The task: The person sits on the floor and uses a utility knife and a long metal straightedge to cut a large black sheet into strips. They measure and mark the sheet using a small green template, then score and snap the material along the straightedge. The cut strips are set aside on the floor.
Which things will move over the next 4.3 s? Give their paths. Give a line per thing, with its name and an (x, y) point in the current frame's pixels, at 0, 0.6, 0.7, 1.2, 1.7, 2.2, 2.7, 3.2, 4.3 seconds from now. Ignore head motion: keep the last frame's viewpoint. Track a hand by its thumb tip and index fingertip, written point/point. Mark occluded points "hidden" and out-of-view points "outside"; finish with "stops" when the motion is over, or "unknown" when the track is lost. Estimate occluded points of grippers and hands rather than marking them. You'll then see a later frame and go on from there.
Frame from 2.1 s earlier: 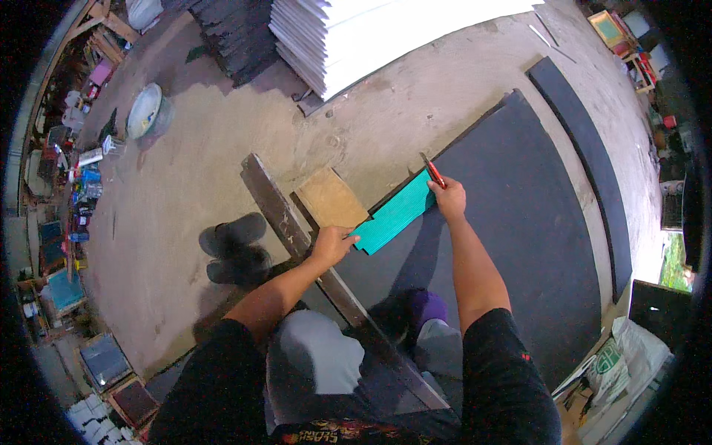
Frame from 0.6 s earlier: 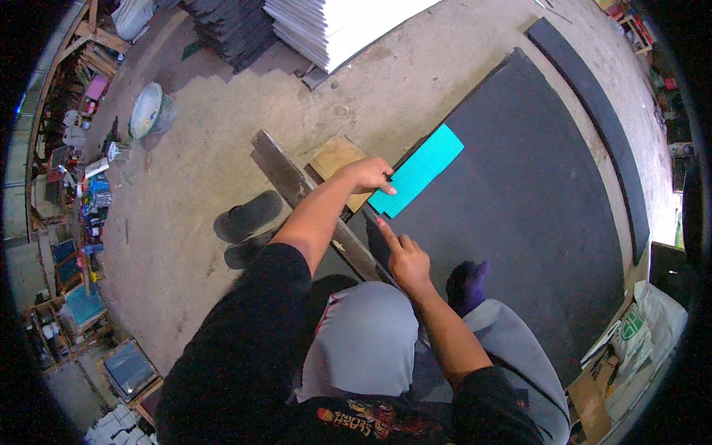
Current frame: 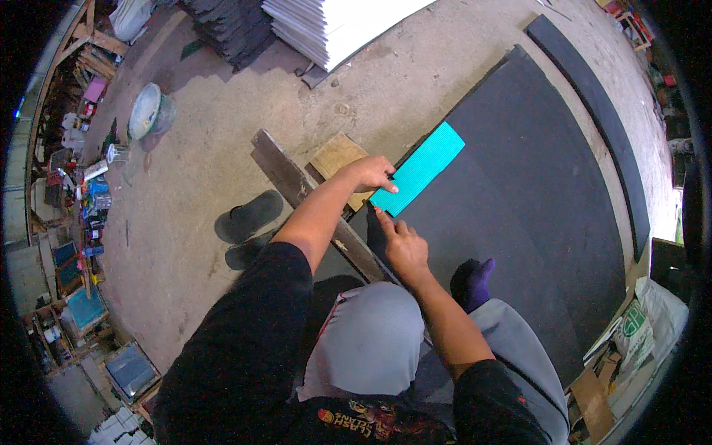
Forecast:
green foam template: (419, 169) (421, 167) (420, 167) (420, 173) (510, 163) (528, 167) stops
red utility knife: (380, 215) (380, 214) (379, 214) (425, 196) (519, 184) (472, 243) (474, 277) (464, 347) (504, 365)
long metal straightedge: (363, 261) (363, 261) (363, 261) (363, 261) (363, 261) (363, 261) (363, 261) (447, 343) (497, 359)
left hand: (395, 193)/(390, 186) (398, 193)/(392, 187) (396, 191)/(392, 185) (396, 205)/(394, 185) (448, 241)/(456, 206) unknown
right hand: (391, 236)/(380, 210) (391, 238)/(381, 210) (392, 240)/(382, 210) (417, 203)/(424, 200) (506, 175)/(506, 178) (466, 248)/(473, 251) (471, 284)/(478, 284) (458, 358)/(471, 345) (496, 370)/(515, 362)

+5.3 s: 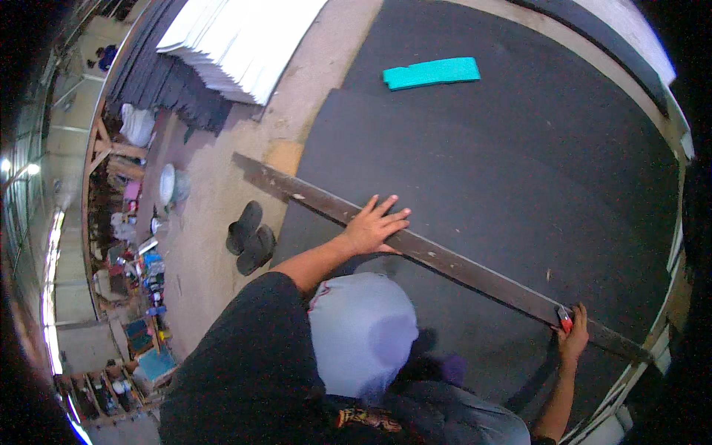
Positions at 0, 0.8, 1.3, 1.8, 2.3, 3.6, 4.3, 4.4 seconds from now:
long metal straightedge: (451, 265) (444, 261) (443, 260) (447, 262) (513, 292) (489, 291) (487, 299) (487, 300)
left hand: (389, 251)/(406, 223) (398, 252)/(409, 223) (397, 251)/(407, 223) (398, 252)/(408, 222) (381, 253)/(400, 219) (396, 221)/(390, 186) (394, 225)/(392, 194) (395, 223)/(394, 193)
right hand: (558, 330)/(576, 307) (560, 332)/(576, 312) (559, 330)/(576, 310) (560, 330)/(575, 310) (555, 322)/(576, 293) (553, 326)/(575, 303) (553, 322)/(580, 322) (554, 321)/(580, 322)

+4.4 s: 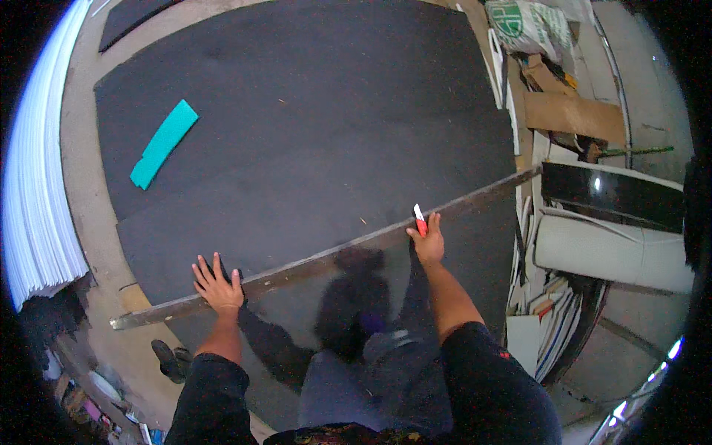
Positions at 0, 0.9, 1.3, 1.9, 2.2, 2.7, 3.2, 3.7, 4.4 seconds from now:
red utility knife: (421, 222) (329, 240) (276, 244) (279, 240) (280, 240) (284, 239) (284, 238) (176, 288) (165, 299)
long metal straightedge: (343, 254) (293, 267) (293, 267) (279, 262) (285, 262) (290, 258) (294, 254) (304, 273) (304, 273)
left hand: (233, 272)/(213, 254) (245, 269)/(224, 251) (246, 262)/(226, 246) (142, 312)/(152, 306) (143, 312)/(152, 306) (147, 299)/(151, 303) (147, 298)/(151, 303) (142, 304)/(160, 305) (144, 303)/(162, 305)
right hand: (407, 230)/(433, 212) (332, 245)/(336, 221) (284, 250)/(279, 230) (287, 244)/(283, 228) (286, 246)/(282, 228) (289, 245)/(285, 227) (292, 243)/(286, 226) (194, 290)/(173, 283) (173, 303)/(163, 293)

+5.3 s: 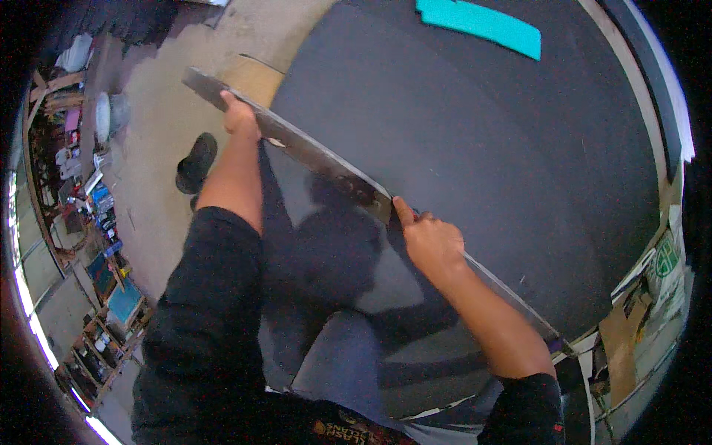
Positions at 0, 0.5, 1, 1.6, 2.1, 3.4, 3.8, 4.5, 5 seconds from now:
red utility knife: (405, 208) (494, 281) (522, 306) (513, 295) (514, 299) (538, 322) stops
left hand: (230, 88)/(246, 107) (214, 81)/(231, 84) (220, 73)/(226, 83) (474, 231)/(478, 202) (467, 232)/(474, 204) (461, 217)/(467, 191) (460, 212)/(467, 186) (460, 212)/(466, 185) unknown
right hand: (420, 230)/(406, 197) (503, 305)/(492, 275) (526, 325)/(521, 302) (511, 306)/(509, 290) (512, 309)/(510, 294) (537, 328)/(537, 315) stops

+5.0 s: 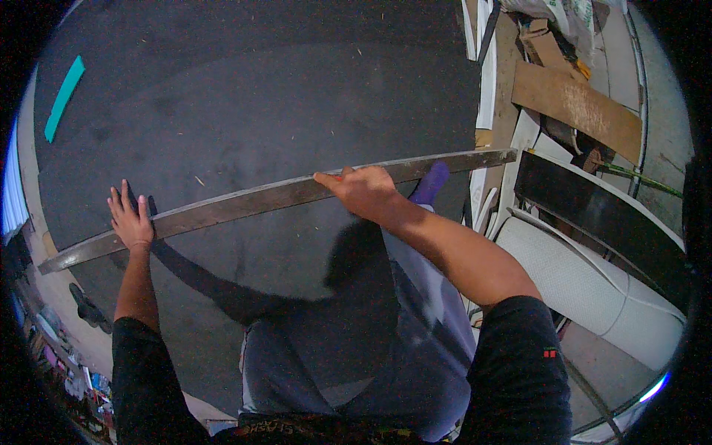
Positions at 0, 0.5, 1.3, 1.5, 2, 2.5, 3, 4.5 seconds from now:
red utility knife: (332, 176) (330, 175) (333, 174) (335, 179) (341, 181) (422, 169) (473, 164) (268, 184)
right hand: (342, 183)/(320, 172) (341, 186)/(318, 173) (344, 186)/(324, 173) (348, 190)/(326, 177) (359, 190)/(333, 178) (442, 178)/(414, 167) (490, 173)/(466, 164) (276, 204)/(285, 183)

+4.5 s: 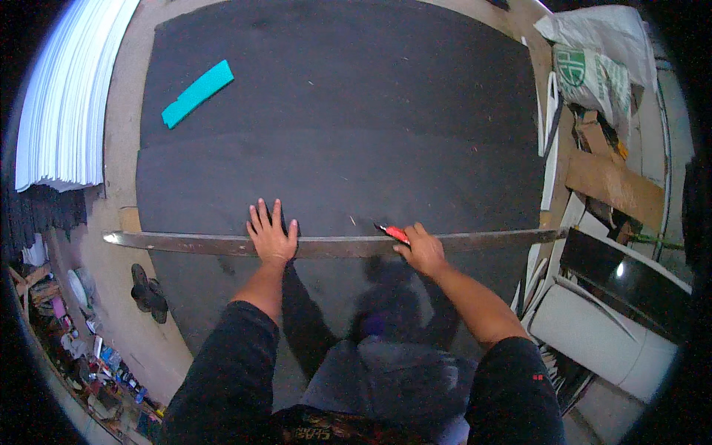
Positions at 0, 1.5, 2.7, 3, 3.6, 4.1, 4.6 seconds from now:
red utility knife: (395, 233) (344, 269) (170, 228) (152, 232) (150, 235) (146, 237) (184, 231)
large black sheet: (339, 276) (339, 276) (245, 282) (233, 292) (229, 296) stops
left hand: (294, 223)/(277, 200) (272, 290)/(260, 270) (155, 224)/(155, 224) (145, 233)/(154, 237) (143, 239)/(153, 244) (143, 238)/(152, 243) (136, 239)/(145, 243)
right hand: (400, 248)/(408, 234) (356, 281)/(360, 268) (183, 234)/(175, 223) (165, 235)/(157, 224) (162, 238)/(154, 227) (160, 238)/(151, 228) (203, 233)/(190, 223)

